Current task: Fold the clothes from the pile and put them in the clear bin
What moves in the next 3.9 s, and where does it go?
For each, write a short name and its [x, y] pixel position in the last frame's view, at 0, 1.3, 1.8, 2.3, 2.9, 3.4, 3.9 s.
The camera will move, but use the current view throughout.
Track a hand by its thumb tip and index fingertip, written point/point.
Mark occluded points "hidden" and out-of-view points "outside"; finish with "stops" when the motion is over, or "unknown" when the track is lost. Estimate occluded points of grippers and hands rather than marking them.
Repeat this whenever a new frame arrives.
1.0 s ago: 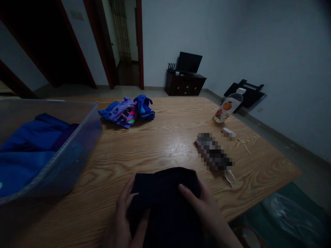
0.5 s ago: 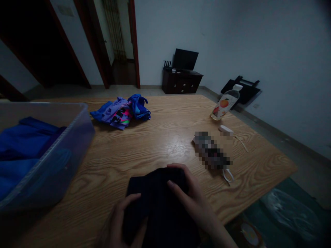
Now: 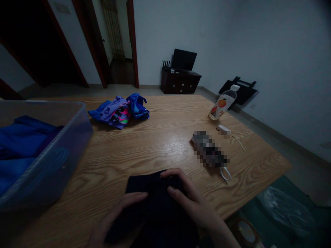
dark navy garment: [155, 208] [158, 209] [155, 226] [147, 212] [75, 241] outside [42, 134]
left hand: [137, 213]/[141, 197] [147, 215]/[143, 179] [146, 211]/[147, 188] [133, 178]/[135, 169] [32, 192]/[66, 161] [50, 100]/[46, 106] [87, 109]/[87, 108]
right hand: [168, 188]/[162, 176] [163, 226]/[156, 176] [165, 220]/[161, 196] [154, 191]/[151, 180] [96, 195]/[103, 174] outside [36, 141]/[58, 135]

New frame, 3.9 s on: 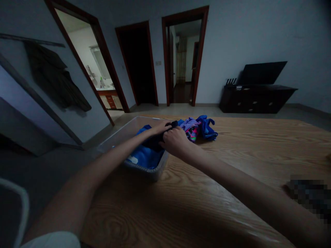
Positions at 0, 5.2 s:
dark navy garment: [158, 138] [162, 143]
royal blue shirt with white logo: [206, 128] [202, 233]
right hand: [160, 143]/[165, 141] outside/[216, 242]

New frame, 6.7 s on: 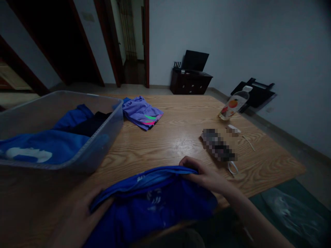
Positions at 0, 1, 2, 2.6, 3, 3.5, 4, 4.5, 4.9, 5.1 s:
royal blue shirt with white logo: [154, 205] [153, 193] [156, 190] [154, 189] [151, 193] [148, 189] [159, 187] [176, 183] [147, 187] [146, 185]
left hand: [111, 189]/[113, 185] [110, 181]/[117, 167] [126, 175]/[126, 171] [112, 172]/[113, 178] [112, 175]/[110, 179] unknown
right hand: [181, 173]/[180, 170] [191, 157]/[189, 158] [178, 160]/[177, 156] [179, 151]/[177, 148] [187, 159]/[188, 159] [196, 175]/[205, 164] [213, 175]/[216, 167] [218, 174]/[229, 163] [157, 180]/[149, 172] [130, 210]/[109, 203]

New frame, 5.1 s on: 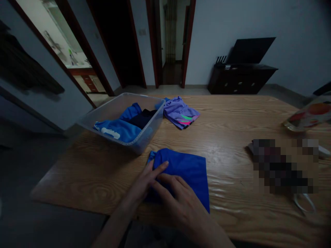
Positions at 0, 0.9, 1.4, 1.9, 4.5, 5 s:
royal blue shirt with white logo: [181, 178] [167, 179] [168, 183] [179, 187] [181, 183] [182, 180]
right hand: [166, 194]/[153, 181] [176, 202]/[172, 192] [188, 183]/[183, 166] [204, 224]/[202, 203] [197, 173]/[195, 166] [193, 190]/[188, 172]

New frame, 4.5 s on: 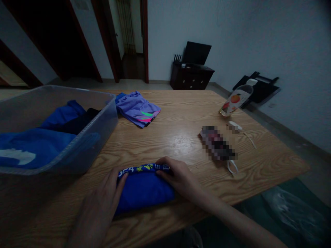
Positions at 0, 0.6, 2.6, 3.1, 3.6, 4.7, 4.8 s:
royal blue shirt with white logo: [145, 187] [145, 183] hidden [70, 113] [58, 115] stops
purple garment with neon print: [139, 110] [139, 110] [139, 110] [139, 110] [140, 106] [155, 164] [154, 163]
left hand: [115, 189]/[128, 169] [137, 190]/[142, 170] unknown
right hand: [158, 172]/[156, 166] [155, 194]/[148, 176] unknown

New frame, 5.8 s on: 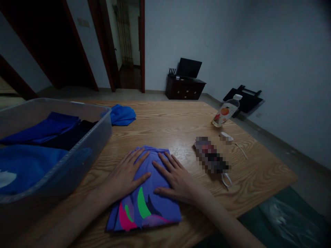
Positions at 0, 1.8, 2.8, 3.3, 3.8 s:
purple garment with neon print: [146, 187] [145, 195] [145, 200] [148, 203] [149, 197]
left hand: [148, 173]/[149, 153] [135, 217]/[136, 187] [131, 211]/[130, 185] [130, 183]/[127, 167] [135, 172]/[136, 161]
right hand: [155, 195]/[153, 162] [159, 229]/[151, 190] [161, 215]/[153, 191] [160, 195]/[155, 179] [164, 235]/[154, 217]

